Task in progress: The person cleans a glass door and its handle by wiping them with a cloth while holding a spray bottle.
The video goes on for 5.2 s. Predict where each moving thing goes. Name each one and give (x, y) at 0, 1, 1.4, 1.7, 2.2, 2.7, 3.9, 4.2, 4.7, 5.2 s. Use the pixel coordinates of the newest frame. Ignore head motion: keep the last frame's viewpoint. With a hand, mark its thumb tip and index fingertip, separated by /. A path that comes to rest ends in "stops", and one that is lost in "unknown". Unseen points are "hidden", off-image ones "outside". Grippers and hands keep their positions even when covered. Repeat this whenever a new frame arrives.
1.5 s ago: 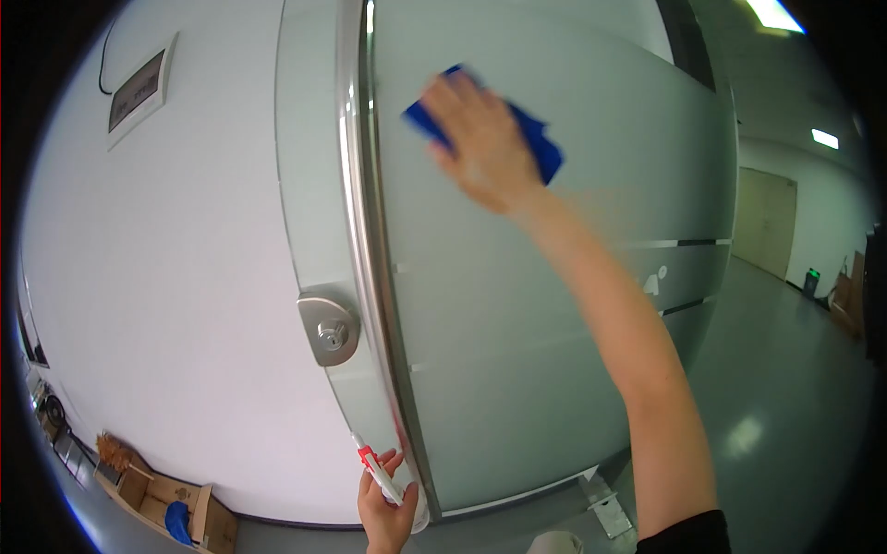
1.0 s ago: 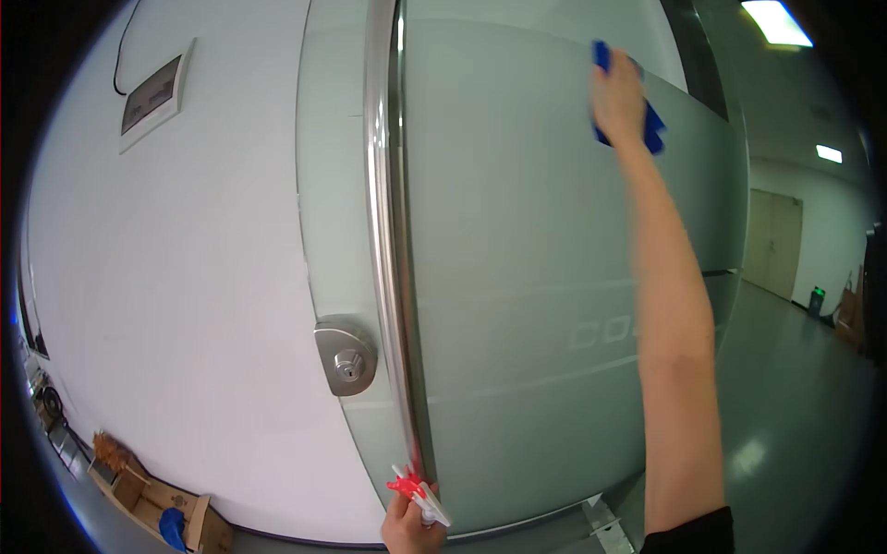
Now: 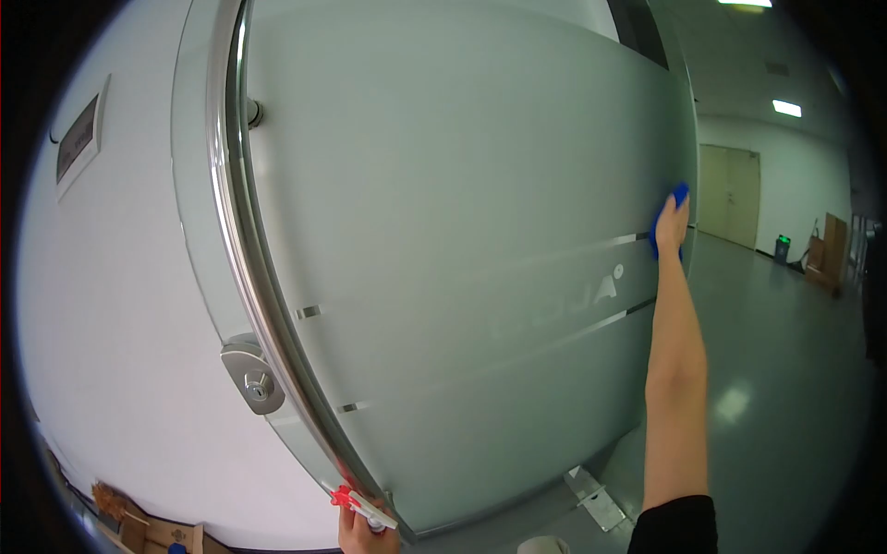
blue cleaning cloth: (669, 222) (224, 80) (235, 65) (213, 231) (336, 295) (416, 147) (609, 262) (648, 297) (463, 333) (392, 452)
right hand: (670, 195)/(686, 192) (198, 64)/(208, 17) (209, 46)/outside (208, 232)/(195, 156) (325, 318)/(295, 272) (369, 143)/(382, 89) (606, 244)/(627, 219) (653, 274)/(670, 268) (427, 334)/(454, 288) (387, 473)/(355, 465)

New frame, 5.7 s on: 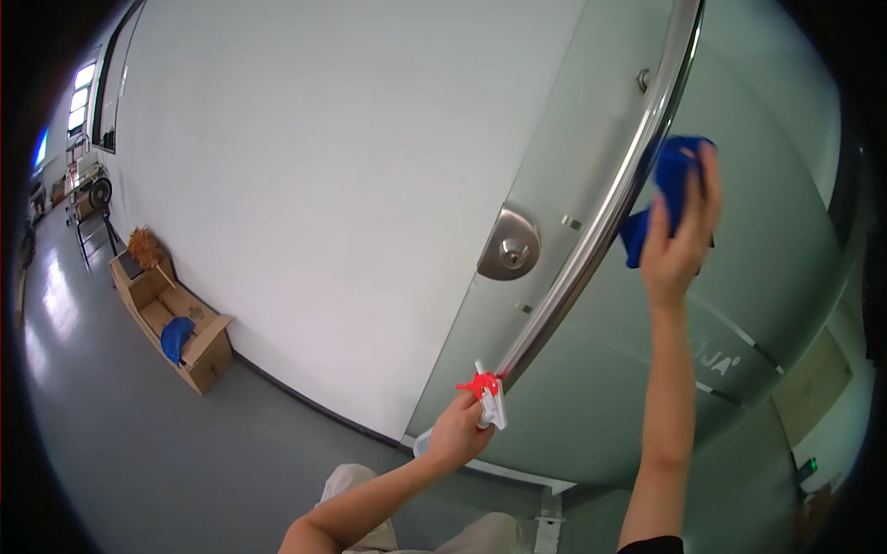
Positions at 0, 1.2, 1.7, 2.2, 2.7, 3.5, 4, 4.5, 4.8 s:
blue cleaning cloth: (669, 197) (690, 29) (619, 187) (507, 354) (515, 346) (480, 402) (525, 351) (457, 433) (466, 421)
white spray bottle with red trigger: (486, 399) (482, 402) (481, 402) (465, 412) (418, 483) (417, 492) (418, 498) stops
left hand: (491, 423)/(491, 404) (486, 426)/(482, 411) (485, 425)/(486, 413) (469, 435)/(473, 419) (425, 506)/(422, 502) (424, 513)/(421, 509) stops
right hand: (653, 197)/(680, 152) (681, 10)/outside (606, 201)/(612, 163) (503, 374)/(504, 350) (517, 368)/(518, 337) (464, 397)/(478, 381) (501, 355)/(504, 346) (446, 439)/(460, 422) (471, 425)/(472, 406)

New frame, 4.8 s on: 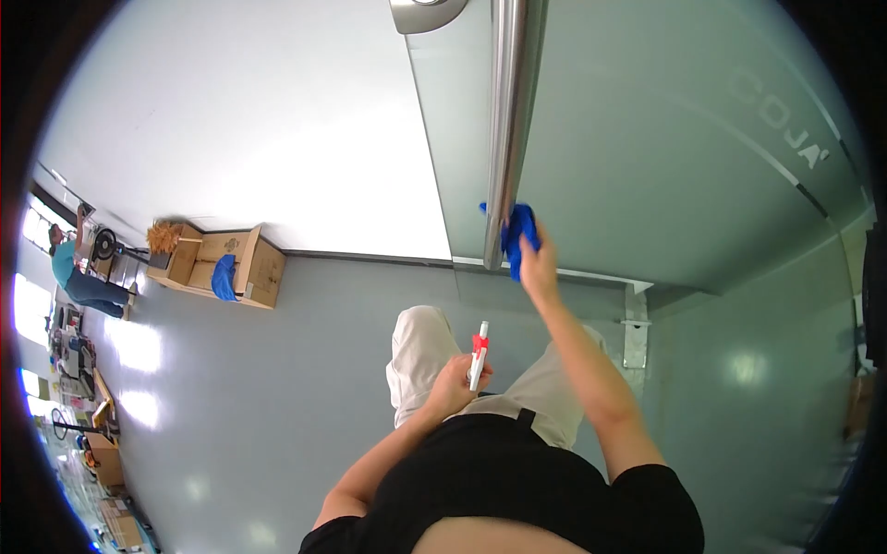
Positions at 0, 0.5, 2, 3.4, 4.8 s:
blue cleaning cloth: (517, 237) (580, 184) (581, 163) (844, 188) hidden
white spray bottle with red trigger: (478, 357) (471, 354) (479, 352) (474, 350) (429, 341)
left hand: (486, 378)/(485, 371) (486, 377)/(484, 369) (492, 377)/(490, 368) (488, 376)/(487, 367) (455, 368)/(449, 357)
right hand: (525, 241)/(520, 215) (572, 198)/(564, 178) (566, 181)/(543, 155) (830, 166)/(848, 180) unknown

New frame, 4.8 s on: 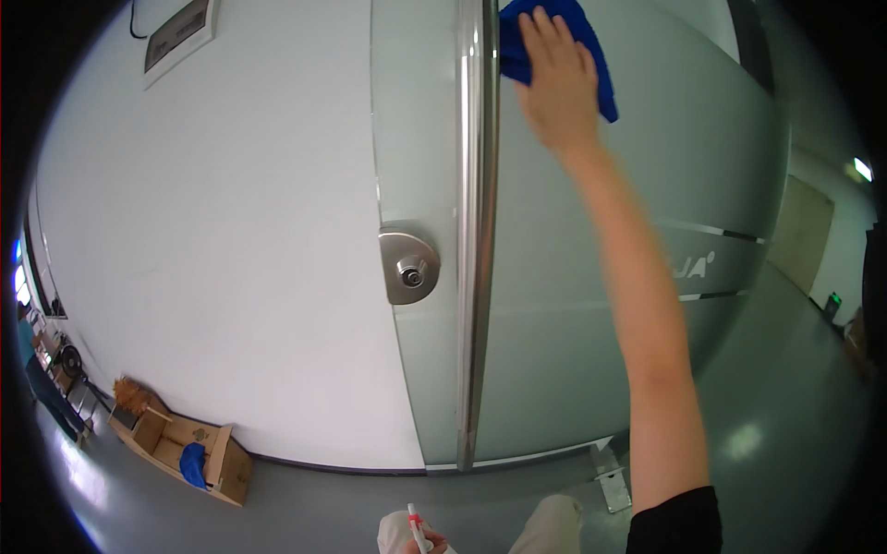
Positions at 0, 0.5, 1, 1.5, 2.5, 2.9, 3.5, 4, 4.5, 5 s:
blue cleaning cloth: (557, 53) (661, 58) (721, 127) (754, 180) (685, 284) (547, 363) (550, 279) (520, 359) (464, 330) (465, 398)
white spray bottle with red trigger: (419, 530) (414, 518) (426, 512) (437, 505) (443, 528) (443, 536) (437, 533) (436, 535) (439, 533) (455, 530)
right hand: (519, 77)/(518, 21) (639, 55)/(655, 27) unknown

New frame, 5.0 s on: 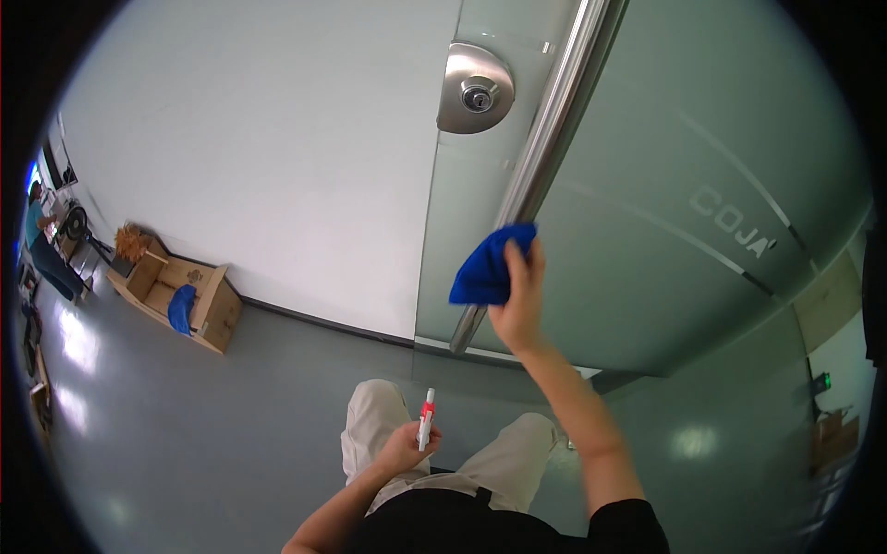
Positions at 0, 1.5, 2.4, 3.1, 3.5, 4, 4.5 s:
blue cleaning cloth: (492, 266) (590, 115) (549, 218) hidden hidden hidden outside
white spray bottle with red trigger: (427, 420) (398, 417) (419, 423) (407, 408) (407, 407) (395, 396) (397, 403)
left hand: (438, 447)/(438, 437) (418, 441)/(415, 433) (432, 447)/(431, 438) (424, 434)/(421, 427) (425, 433)/(422, 426) (416, 423)/(412, 416) (417, 429)/(415, 421)
right hand: (486, 279)/(503, 241) (530, 106)/(570, 89) (509, 215)/(570, 173) unknown

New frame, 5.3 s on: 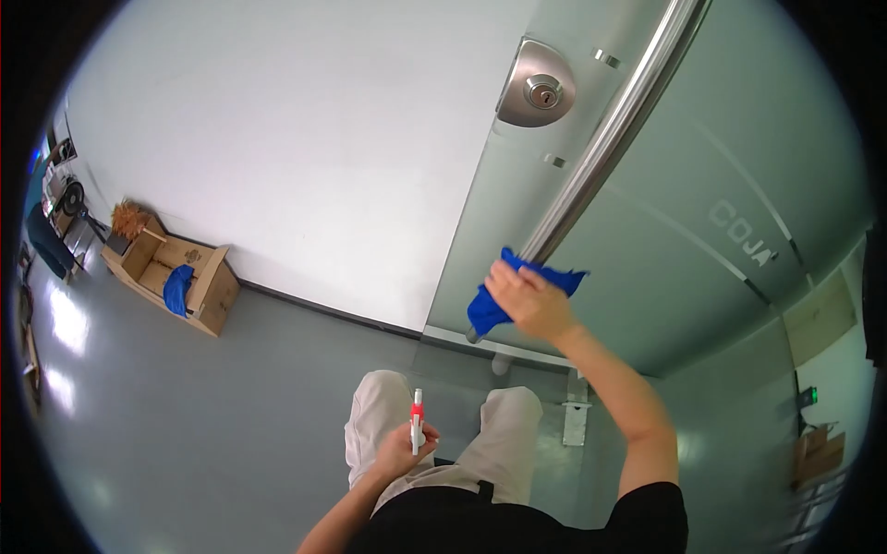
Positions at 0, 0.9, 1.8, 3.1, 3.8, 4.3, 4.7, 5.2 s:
blue cleaning cloth: (518, 291) (623, 203) (617, 216) (617, 216) (614, 215) (636, 208) (652, 204) (683, 228)
white spray bottle with red trigger: (417, 422) (438, 399) (435, 411) (442, 415) (442, 414) (437, 418) (435, 418) (430, 422)
left hand: (436, 445)/(434, 437) (454, 428)/(451, 418) (450, 437)/(450, 428) (457, 441)/(456, 432) (455, 441)/(454, 432) (451, 443)/(451, 435) stops
right hand: (507, 295)/(496, 279) (577, 211)/(585, 163) (579, 225)/(598, 177) (585, 228)/(598, 183) (586, 215)/(587, 182) (620, 208)/(622, 176) (639, 208)/(652, 169) (682, 232)/(705, 200)

